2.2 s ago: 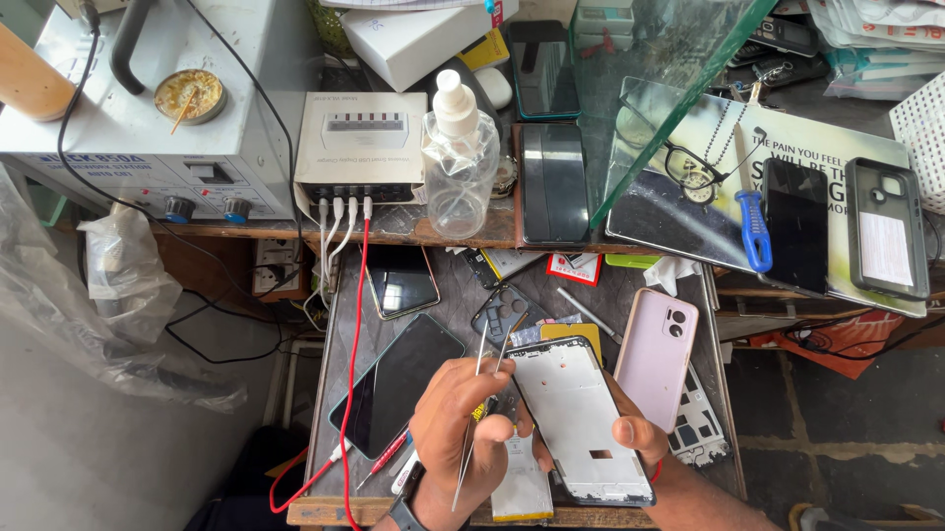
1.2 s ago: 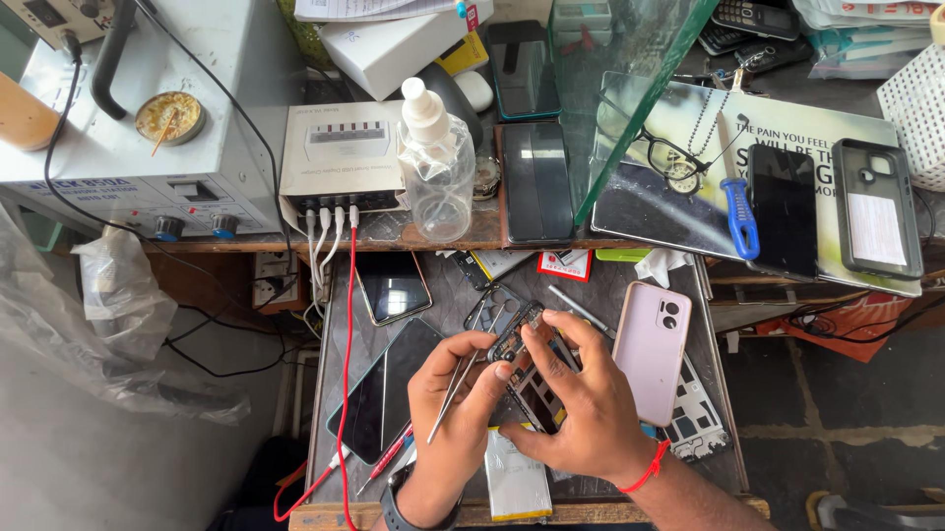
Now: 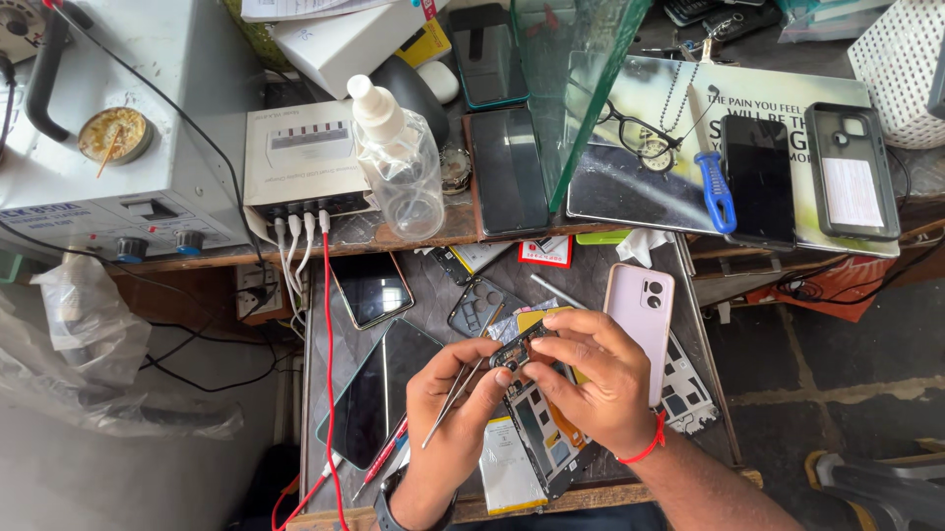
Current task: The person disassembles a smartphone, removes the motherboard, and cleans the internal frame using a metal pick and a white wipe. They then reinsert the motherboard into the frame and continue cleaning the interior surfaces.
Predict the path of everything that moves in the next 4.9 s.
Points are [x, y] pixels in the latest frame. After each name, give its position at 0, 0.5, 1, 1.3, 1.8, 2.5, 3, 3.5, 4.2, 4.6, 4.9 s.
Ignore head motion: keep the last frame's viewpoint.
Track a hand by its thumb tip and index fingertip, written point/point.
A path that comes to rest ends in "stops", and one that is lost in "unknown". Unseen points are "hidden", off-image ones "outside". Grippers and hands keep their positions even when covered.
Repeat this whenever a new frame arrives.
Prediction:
metal tweezers: [455, 394] [462, 392] [504, 386] [511, 381] [489, 392] [486, 396] [481, 395] [485, 395] [490, 398] [487, 399] [476, 410]
tiny dark phone component: hidden hidden [600, 302] [576, 326] [537, 375] [536, 382] [529, 370] [528, 373] [533, 375] [532, 378] [531, 388]
left hand: [505, 375]/[500, 352] [509, 372]/[501, 349] [529, 364]/[519, 337] [527, 370]/[514, 338] [527, 379]/[531, 357] [529, 388]/[531, 370] [518, 378]/[517, 363] [518, 380]/[519, 356] [528, 390]/[528, 360] [530, 391]/[526, 366] [529, 398]/[525, 388]
right hand: [533, 364]/[538, 343] [547, 346]/[552, 338] [605, 309]/[602, 304] [588, 331]/[581, 329] [548, 372]/[547, 374] [547, 381]/[543, 382] [541, 371]/[538, 371] [540, 374]/[536, 375] [544, 378]/[544, 377] [543, 382]/[546, 379] [540, 392]/[544, 383]

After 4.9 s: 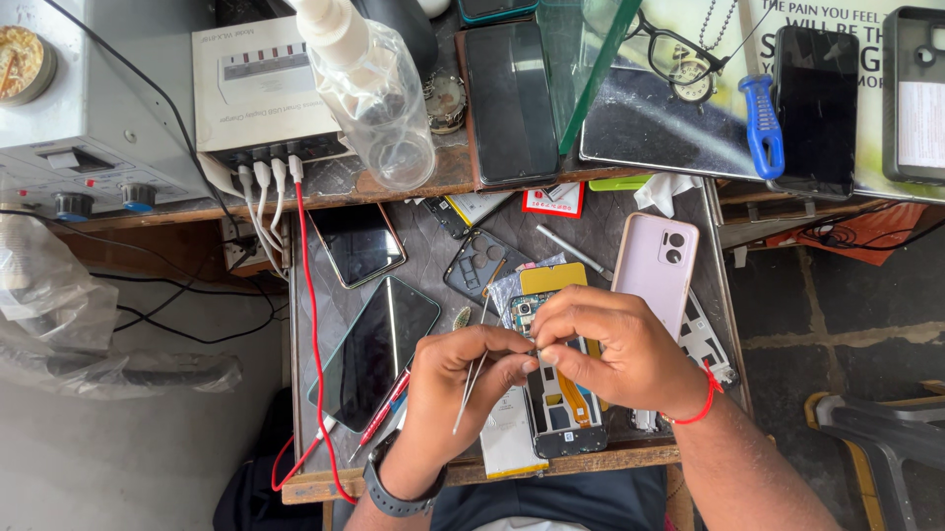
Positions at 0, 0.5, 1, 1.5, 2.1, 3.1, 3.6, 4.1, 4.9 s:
smartphone internal frame: [561, 381] [561, 381] [561, 381] [561, 381] [561, 381] [561, 381] [549, 396] [555, 440] [556, 497]
metal tweezers: [472, 376] [459, 379] [463, 382] [471, 380] [452, 347] [492, 348] stops
left hand: [532, 363]/[528, 352] [526, 363]/[532, 356] [526, 360]/[534, 356] [523, 352]/[529, 358] [476, 319]/[467, 303] [535, 391]/[523, 353] [535, 407]/[513, 345] [522, 456]/[498, 399] [528, 504]/[550, 491]
right hand: [546, 358]/[550, 347] [546, 362]/[546, 357] [551, 360]/[547, 359] [549, 363]/[548, 363] outside [601, 411]/[597, 406] [608, 410]/[606, 405] [573, 430]/[568, 425] [563, 470]/[547, 452]

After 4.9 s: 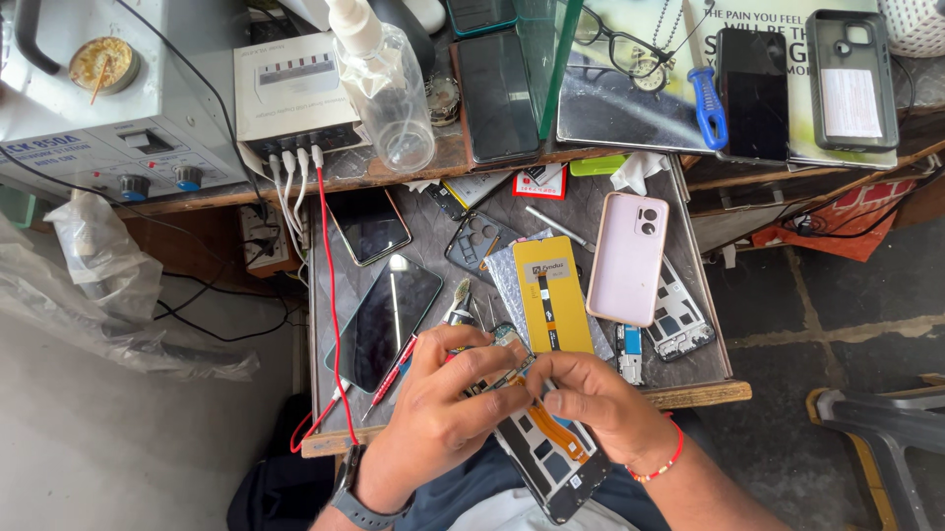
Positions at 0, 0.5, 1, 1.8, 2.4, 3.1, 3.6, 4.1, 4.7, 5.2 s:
smartphone internal frame: [540, 428] [526, 410] [535, 418] [536, 419] [535, 410] [532, 398] [537, 399] [530, 400] [530, 341] [526, 323]
left hand: [509, 411]/[525, 390] [457, 365]/[468, 350] [460, 372]/[472, 351] [484, 358]/[486, 343] [488, 348]/[493, 325] [499, 341]/[498, 326] [507, 341]/[502, 327] [505, 343]/[501, 326] [525, 269]/[523, 257] [502, 255]/[516, 246]
right hand: [545, 398]/[532, 388] [538, 392]/[523, 331] [540, 402]/[525, 342] [545, 407]/[522, 345] [552, 395]/[546, 331] [545, 392]/[550, 319] [545, 395]/[548, 322] [546, 402]/[550, 332] [547, 280]/[534, 256] [552, 265]/[532, 254]

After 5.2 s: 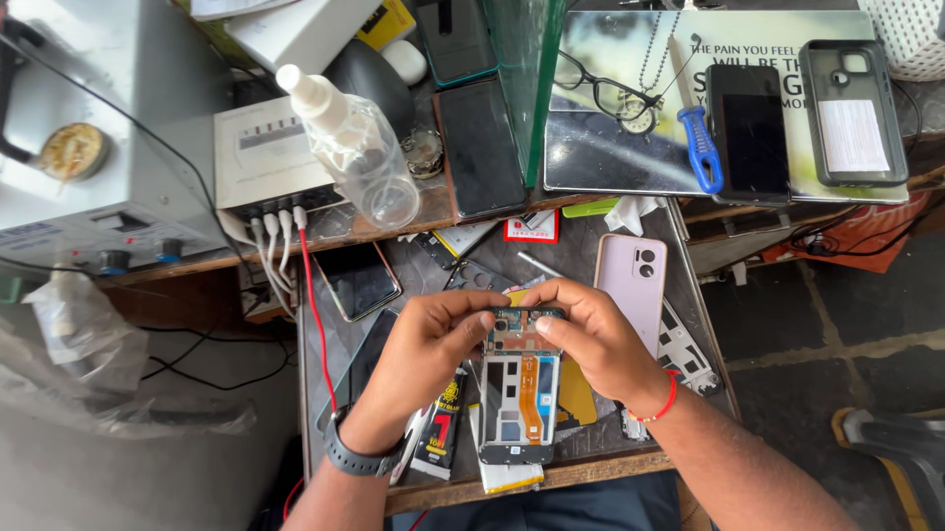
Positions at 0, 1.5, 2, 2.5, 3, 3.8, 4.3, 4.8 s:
left hand: [492, 317]/[506, 305] [501, 316]/[509, 299] [500, 318]/[506, 299] [499, 318]/[506, 299] [503, 323]/[506, 301] [507, 332]/[511, 302] [511, 336]/[510, 304] [500, 320]/[505, 292]
right hand: [542, 324]/[522, 312] [532, 312]/[513, 305] [531, 317]/[514, 314] [533, 323]/[515, 313] [531, 322]/[514, 316] [542, 313]/[527, 319] [538, 314]/[526, 317] [539, 321]/[542, 282]

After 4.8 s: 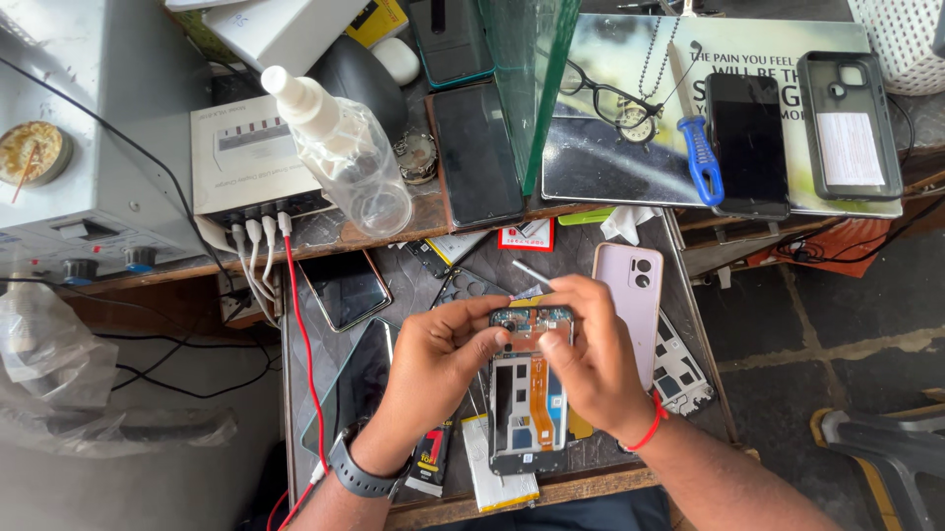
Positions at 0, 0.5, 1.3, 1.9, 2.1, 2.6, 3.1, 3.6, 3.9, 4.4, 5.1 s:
smartphone internal frame: [529, 389] [530, 376] [539, 358] [571, 374] [569, 377] [563, 382] [567, 379] [656, 319] [802, 296] [865, 310] [729, 347]
crumpled white wipe: [626, 224] [626, 224] [626, 224] [626, 224] [626, 224] [626, 224] [626, 224] [626, 224] [626, 224] [669, 221] [543, 281]
left hand: [503, 335]/[507, 304] [496, 324]/[493, 293] [498, 336]/[493, 296] [490, 328]/[488, 312] [496, 330]/[487, 326] [497, 327]/[488, 323] [500, 322]/[493, 323] [428, 283]/[427, 276] [481, 303]/[463, 308] [633, 254]/[632, 254] [567, 308]/[551, 307]
right hand: [546, 337]/[548, 295] [503, 384]/[531, 297] [539, 387]/[515, 292] [628, 355]/[518, 337] [618, 363]/[511, 345] [606, 378]/[507, 348] [608, 375]/[509, 325] [723, 331]/[656, 234] [874, 320]/[839, 214] outside/[917, 213] [810, 357]/[676, 251]

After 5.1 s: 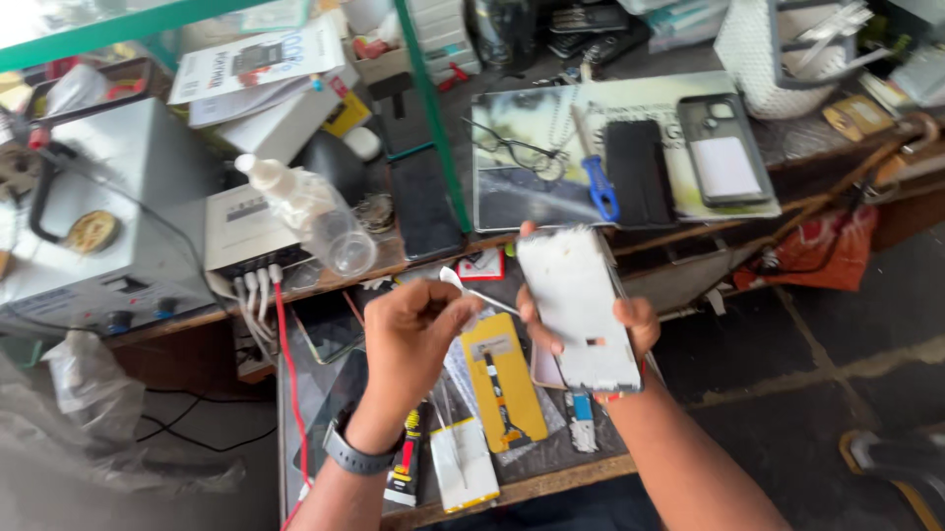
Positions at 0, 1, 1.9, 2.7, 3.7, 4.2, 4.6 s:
smartphone internal frame: [579, 310] [517, 349] [507, 355] [505, 357] [507, 354] [507, 351] [516, 340]
crumpled white wipe: [452, 277] [464, 307] [462, 318] [462, 323] [466, 321] [456, 322] hidden
left hand: [478, 301]/[466, 301] [463, 299]/[456, 297] [461, 304]/[451, 312] [461, 305]/[450, 314] [463, 302]/[453, 312] [458, 302]/[447, 311] [413, 323]/[406, 319]
right hand: [625, 306]/[540, 246] [530, 348]/[466, 283] [525, 362]/[468, 291] [527, 367]/[471, 295] [518, 358]/[465, 285] [525, 348]/[462, 286] [551, 326]/[469, 287]

